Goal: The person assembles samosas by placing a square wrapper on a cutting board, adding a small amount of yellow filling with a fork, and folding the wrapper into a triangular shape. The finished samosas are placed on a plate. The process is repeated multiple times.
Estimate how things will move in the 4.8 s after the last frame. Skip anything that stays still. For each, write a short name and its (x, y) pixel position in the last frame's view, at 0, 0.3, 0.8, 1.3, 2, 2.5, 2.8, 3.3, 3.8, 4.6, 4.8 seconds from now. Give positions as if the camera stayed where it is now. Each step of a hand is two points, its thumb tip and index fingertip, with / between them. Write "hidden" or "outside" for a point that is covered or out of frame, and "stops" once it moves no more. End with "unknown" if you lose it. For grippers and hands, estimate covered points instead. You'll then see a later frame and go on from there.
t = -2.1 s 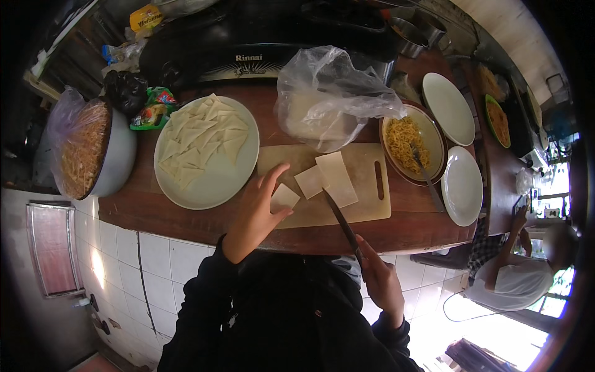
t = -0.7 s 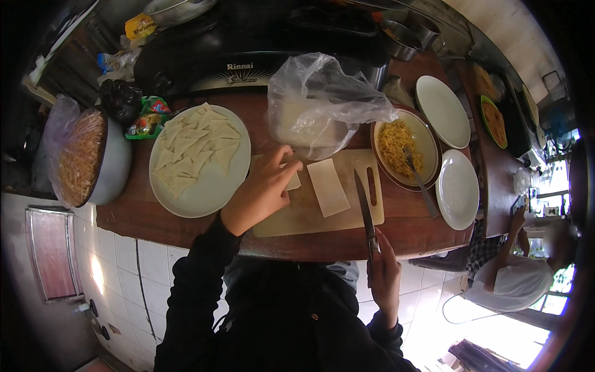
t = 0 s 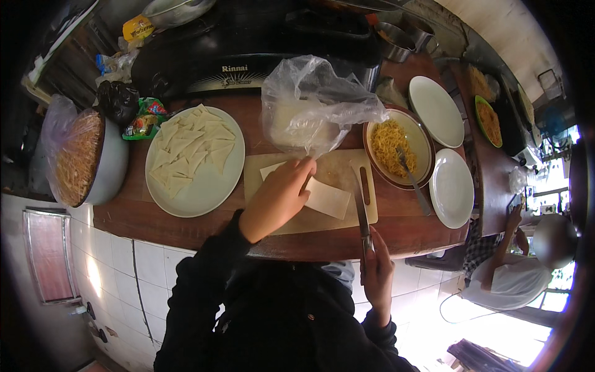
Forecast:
kitchen knife: (363, 223) (341, 224) (337, 217) (336, 215) (335, 220) (357, 249) (374, 207) (370, 179) (374, 171) stops
square dough wrapper: hidden hidden hidden hidden hidden (313, 207) (309, 206) (283, 184) (284, 186) (312, 116) (309, 121)
left hand: (306, 190)/(309, 175) (306, 214)/(303, 202) (320, 225)/(321, 207) (320, 224)/(321, 206) (317, 225)/(317, 206) (310, 221)/(312, 189) (304, 210)/(305, 191) (273, 175)/(270, 159) (277, 186)/(274, 169) (309, 102)/(309, 98) (310, 86)/(297, 87)
right hand: (368, 253)/(372, 231) (349, 259)/(351, 233) (344, 265)/(347, 234) (339, 270)/(342, 237) (338, 269)/(342, 237) (369, 288)/(370, 261) (379, 228)/(383, 204) (374, 212)/(383, 189) (352, 212)/(341, 188) (344, 213)/(332, 184) (342, 209)/(330, 182)

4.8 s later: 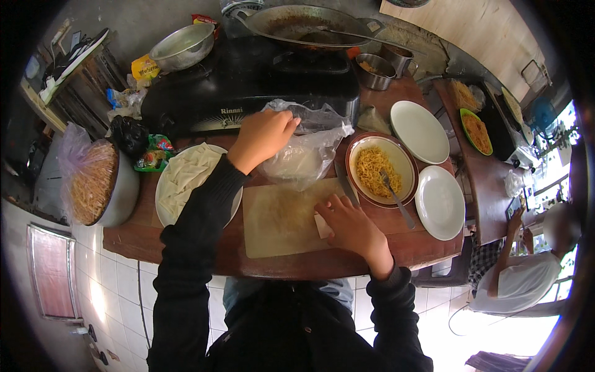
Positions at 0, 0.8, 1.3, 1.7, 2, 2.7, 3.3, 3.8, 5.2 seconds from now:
metal fork: (398, 199) (398, 199) (398, 199) (398, 200) (406, 195) (412, 163) stops
dough wrapper: (324, 224) (324, 225) (303, 210) (318, 216) (326, 209) (322, 197) (325, 206) stops
left hand: (296, 123)/(285, 125) (321, 199)/(320, 185) (299, 208)/(313, 214) (312, 210)/(323, 216) (322, 207)/(330, 210) (311, 200)/(327, 194) (306, 201)/(322, 199) (307, 199)/(323, 196) (307, 197)/(323, 194)
right hand: (333, 232)/(320, 208) (335, 225)/(329, 214) (377, 228)/(384, 225) (403, 218)/(398, 218) (425, 210)/(425, 199) (451, 167)/(442, 166) (444, 165)/(433, 164) (455, 173)/(441, 170) (451, 176)/(438, 171)

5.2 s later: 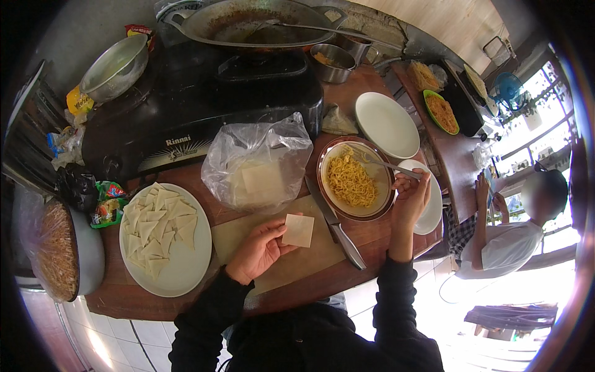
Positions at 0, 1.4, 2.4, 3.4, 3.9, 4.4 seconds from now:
metal fork: (384, 164) (348, 216) (334, 213) (347, 219) (395, 161) (381, 162)
portion of yellow noodle filling: (355, 152) (299, 221) stops
left hand: (281, 224)/(297, 215) (269, 211)/(297, 212) stops
right hand: (429, 175)/(415, 170) (411, 205)/(393, 202) (361, 198)/(361, 193) (402, 213)/(390, 201) (440, 169)/(429, 166) (422, 161)/(410, 158)

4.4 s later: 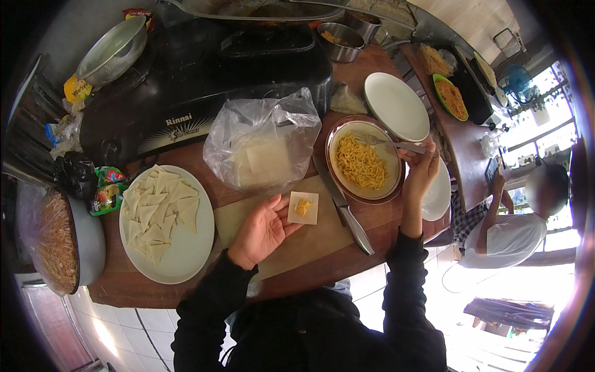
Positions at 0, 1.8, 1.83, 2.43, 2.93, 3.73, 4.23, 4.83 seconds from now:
metal fork: (390, 143) (363, 193) (365, 196) (352, 200) (352, 204) (351, 207) (349, 210) (361, 204)
right hand: (433, 145)/(421, 141) (427, 177)/(415, 177) (424, 180)/(413, 180) (415, 189)/(402, 188) (415, 200)/(400, 198) (416, 206)/(401, 202) (413, 209)/(398, 206) (428, 212)/(414, 207)

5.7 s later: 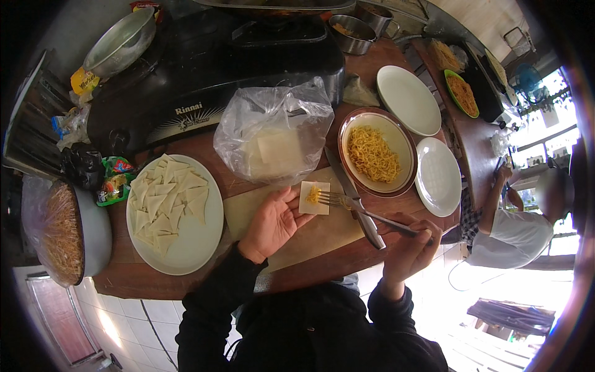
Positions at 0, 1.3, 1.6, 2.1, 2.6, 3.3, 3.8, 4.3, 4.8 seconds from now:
metal fork: (366, 212) (416, 170) (409, 148) (401, 146) (398, 146) (405, 142) (405, 152) (401, 147) (390, 172)
right hand: (429, 234)/(417, 225) (459, 193)/(450, 184) (446, 164)/(437, 157) (435, 164)/(428, 159) (430, 169)/(424, 163) (432, 170)/(426, 166) (438, 169)/(431, 165) (442, 165)/(434, 163) (445, 179)/(434, 178)

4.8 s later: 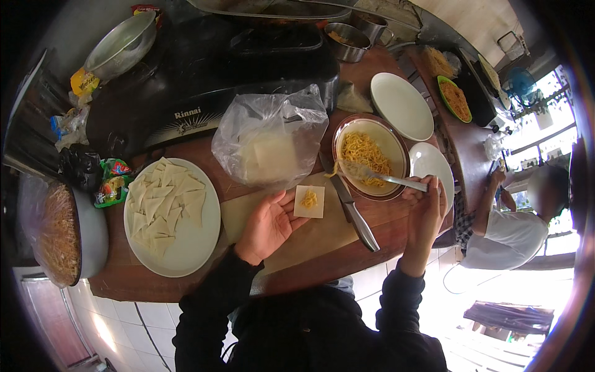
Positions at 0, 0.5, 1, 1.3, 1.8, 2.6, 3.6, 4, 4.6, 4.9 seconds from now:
metal fork: (383, 177) (363, 198) (359, 203) (357, 203) (360, 204) (364, 204) (393, 190) stops
dough wrapper: (309, 202) (309, 200) (308, 199) (309, 200) (309, 199) (309, 199) (304, 200) (300, 200) (303, 206) (305, 217)
portion of yellow noodle filling: (310, 199) (309, 198) (307, 196) (308, 197) (309, 197) (311, 197) (305, 197) (301, 198) (303, 203) (305, 215)
left hand: (278, 188)/(307, 189) (279, 189)/(305, 187) (277, 186)/(305, 187) (277, 187)/(306, 188) (277, 186)/(305, 186) (279, 188)/(305, 186) (269, 187)/(300, 189) (276, 191)/(294, 189) (285, 196)/(298, 193) (288, 205)/(300, 200)
right hand: (436, 182)/(426, 181) (420, 187)/(406, 192) (424, 193)/(408, 197) (421, 193)/(405, 198) (429, 196)/(410, 202) (438, 194)/(419, 199) (431, 210)/(421, 200) (417, 203)/(432, 192) (369, 241)/(386, 203) (312, 250)/(326, 206)

